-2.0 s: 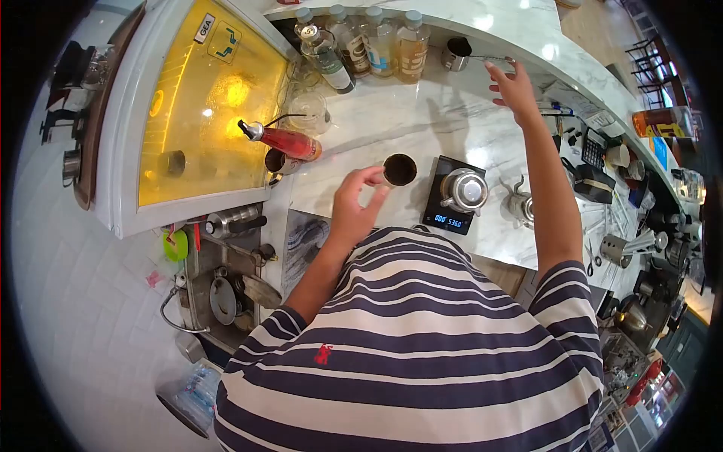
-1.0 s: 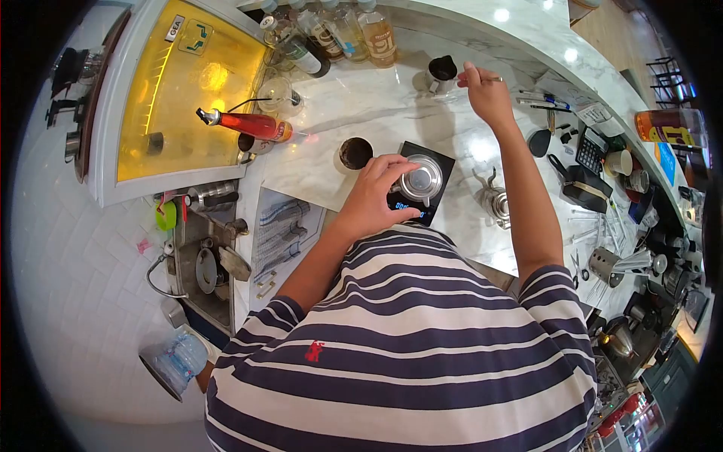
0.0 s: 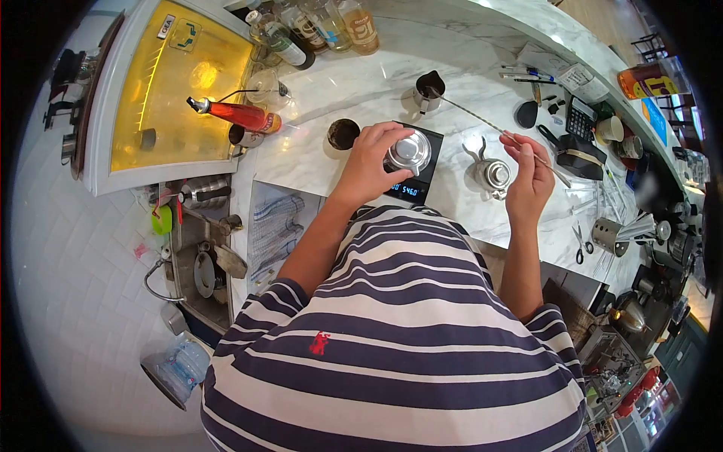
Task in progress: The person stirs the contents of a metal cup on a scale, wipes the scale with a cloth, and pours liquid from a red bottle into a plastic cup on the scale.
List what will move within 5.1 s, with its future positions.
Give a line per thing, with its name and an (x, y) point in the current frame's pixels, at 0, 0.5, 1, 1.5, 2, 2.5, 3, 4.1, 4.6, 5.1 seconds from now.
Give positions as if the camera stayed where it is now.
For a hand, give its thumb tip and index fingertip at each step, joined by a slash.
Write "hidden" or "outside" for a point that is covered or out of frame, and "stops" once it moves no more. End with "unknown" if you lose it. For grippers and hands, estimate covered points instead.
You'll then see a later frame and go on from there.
long twisted metal bar spoon: (497, 130) (496, 155) (481, 165) (482, 172) (464, 179) (459, 181) (446, 185) (451, 200) (461, 202) (463, 200)
round steel filter lid: (409, 149) (363, 134) (344, 135) stops
left hand: (407, 174)/(412, 134) (374, 157)/(358, 122) (357, 152)/(339, 130) (359, 154)/(334, 128) (378, 172)/(370, 155) (380, 171)/(378, 158) (372, 173)/(372, 158) (384, 166)/(386, 158) stops
right hand: (526, 145)/(512, 134) (544, 186)/(531, 170) (524, 189)/(511, 174) (523, 195)/(509, 180) (485, 194)/(473, 186) (473, 193)/(465, 185) (460, 199)/(452, 190) (477, 216)/(466, 202) (492, 213)/(477, 202) (499, 227)/(491, 217)

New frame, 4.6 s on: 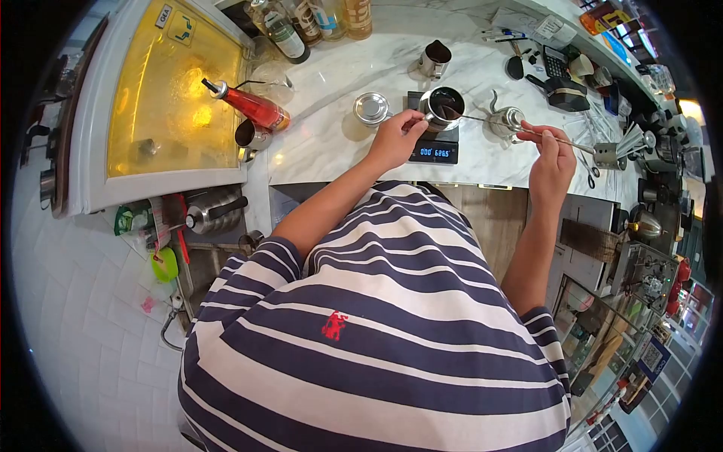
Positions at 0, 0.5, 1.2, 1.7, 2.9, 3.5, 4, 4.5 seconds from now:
long twisted metal bar spoon: (520, 129) (507, 138) (503, 144) (510, 125) (487, 78) (491, 84) (498, 92) (526, 124)
perforated steel filter press disc: hidden (445, 108) (449, 105) (461, 80) (438, 50) stops
left hand: (426, 124)/(422, 119) (423, 124)/(422, 117) (409, 117)/(411, 108) (404, 123)/(405, 114) (397, 117)/(396, 107) (401, 115)/(400, 106) (404, 118)/(403, 108) (413, 119)/(414, 109)
right hand: (547, 131)/(530, 127) (545, 151)/(534, 146) (539, 173)/(530, 163) (550, 161)/(540, 150) (512, 92)/(502, 86) (516, 97)/(507, 92) (529, 113)/(519, 105) (565, 149)/(553, 137)

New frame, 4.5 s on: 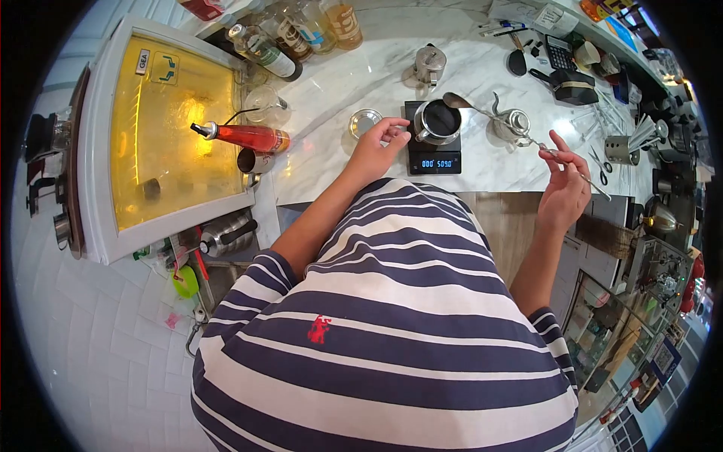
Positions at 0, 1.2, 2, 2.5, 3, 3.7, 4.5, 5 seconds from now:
long twisted metal bar spoon: (526, 137) (482, 172) (478, 166) (472, 173) (471, 176) (480, 165) (471, 179) (471, 183)
left hand: (408, 137)/(409, 125) (419, 138)/(419, 135) stops
right hand: (569, 163)/(556, 151) (495, 191)/(484, 176) (489, 184)/(479, 170) (484, 192)/(474, 178) (482, 196)/(473, 184) (488, 185)/(479, 170) (482, 198)/(473, 185) (483, 203)/(474, 190)

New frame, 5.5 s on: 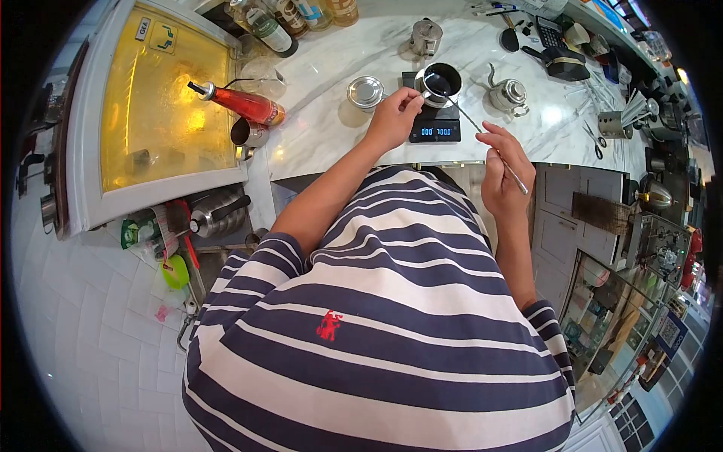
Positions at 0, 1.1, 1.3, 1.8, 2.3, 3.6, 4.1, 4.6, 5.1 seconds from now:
long twisted metal bar spoon: (479, 130) (484, 127) (485, 126) (489, 126) (495, 127) (502, 130) (498, 132) (495, 129) (504, 134)
right hand: (493, 151)/(483, 139) (495, 144)/(485, 130) (496, 144)/(486, 130) (502, 144)/(491, 129) (509, 148)/(497, 131) (516, 147)/(503, 135) (510, 149)/(499, 135) (507, 150)/(496, 135) (517, 156)/(505, 140)

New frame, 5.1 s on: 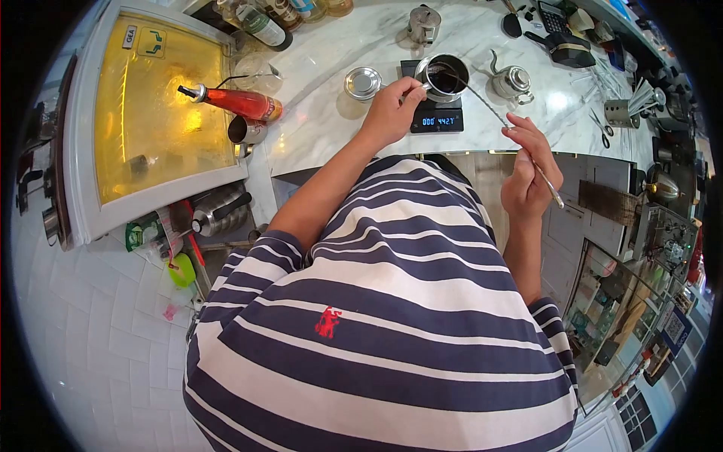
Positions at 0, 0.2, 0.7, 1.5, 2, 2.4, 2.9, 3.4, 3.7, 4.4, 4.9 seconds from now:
long twisted metal bar spoon: (507, 127) (500, 127) (499, 125) (492, 128) (500, 126) (501, 131) (496, 134) (497, 137) (516, 134) (528, 123) (534, 84)
left hand: (421, 91)/(421, 95) (421, 92)/(420, 97) (420, 92)/(419, 96) (418, 92)/(417, 96) (422, 91)/(421, 97) (421, 94)/(420, 100) (419, 96)/(421, 102) (423, 96)/(424, 104) (428, 98)/(429, 104) (440, 103)/(440, 107) (432, 98)/(434, 103)
right hand: (522, 150)/(508, 134) (516, 149)/(503, 132) (515, 149)/(501, 130) (506, 151)/(492, 131) (515, 150)/(502, 132) (516, 155)/(502, 137) (508, 156)/(496, 141) (507, 158)/(497, 144) (532, 158)/(517, 139) (543, 139)/(533, 129) (573, 109)/(556, 92)

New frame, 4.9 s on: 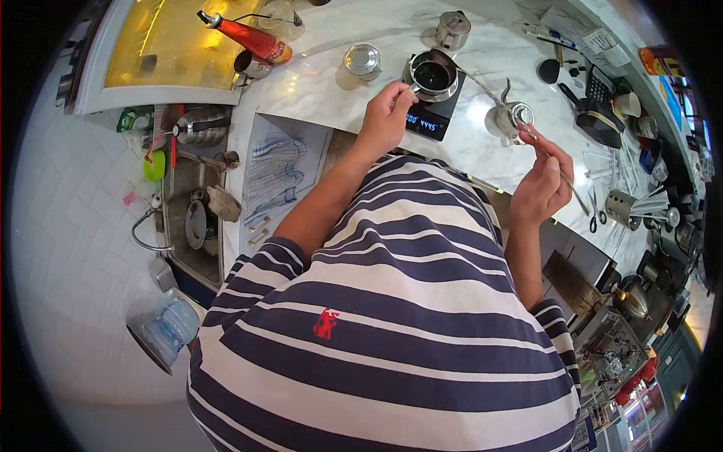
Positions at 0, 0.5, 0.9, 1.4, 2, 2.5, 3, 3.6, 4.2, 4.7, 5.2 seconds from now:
long twisted metal bar spoon: (514, 116) (530, 103) (525, 70) (509, 65) (512, 71) (514, 77) (518, 86) (547, 62) (544, 56) (534, 51) (515, 47)
steel coffee filter cup: (433, 76) (430, 66) (425, 58) (427, 62) (428, 61) (433, 57) (436, 37) (454, 14) stops
perforated steel filter press disc: (454, 24) (454, 24) (454, 24) (454, 22) (457, 26) (443, 38) (437, 39) hidden hidden hidden hidden
left hand: (410, 94)/(412, 100) (406, 82)/(410, 87) (401, 78)/(406, 84) (403, 83)/(407, 86) (406, 81)/(409, 85) (409, 73)/(413, 80) (414, 56)/(419, 63) (432, 21)/(434, 30) (438, 22)/(438, 28) (416, 34)/(413, 29) (398, 70)/(394, 60)
right hand: (549, 159)/(537, 135) (574, 141)/(560, 123) (557, 92)/(544, 81) (534, 85)/(521, 73) (543, 99)/(528, 85) (565, 115)/(547, 97) (553, 106)/(535, 92) (578, 87)/(559, 72) (573, 81)/(558, 66) (556, 69)/(542, 56) (528, 61)/(519, 50)

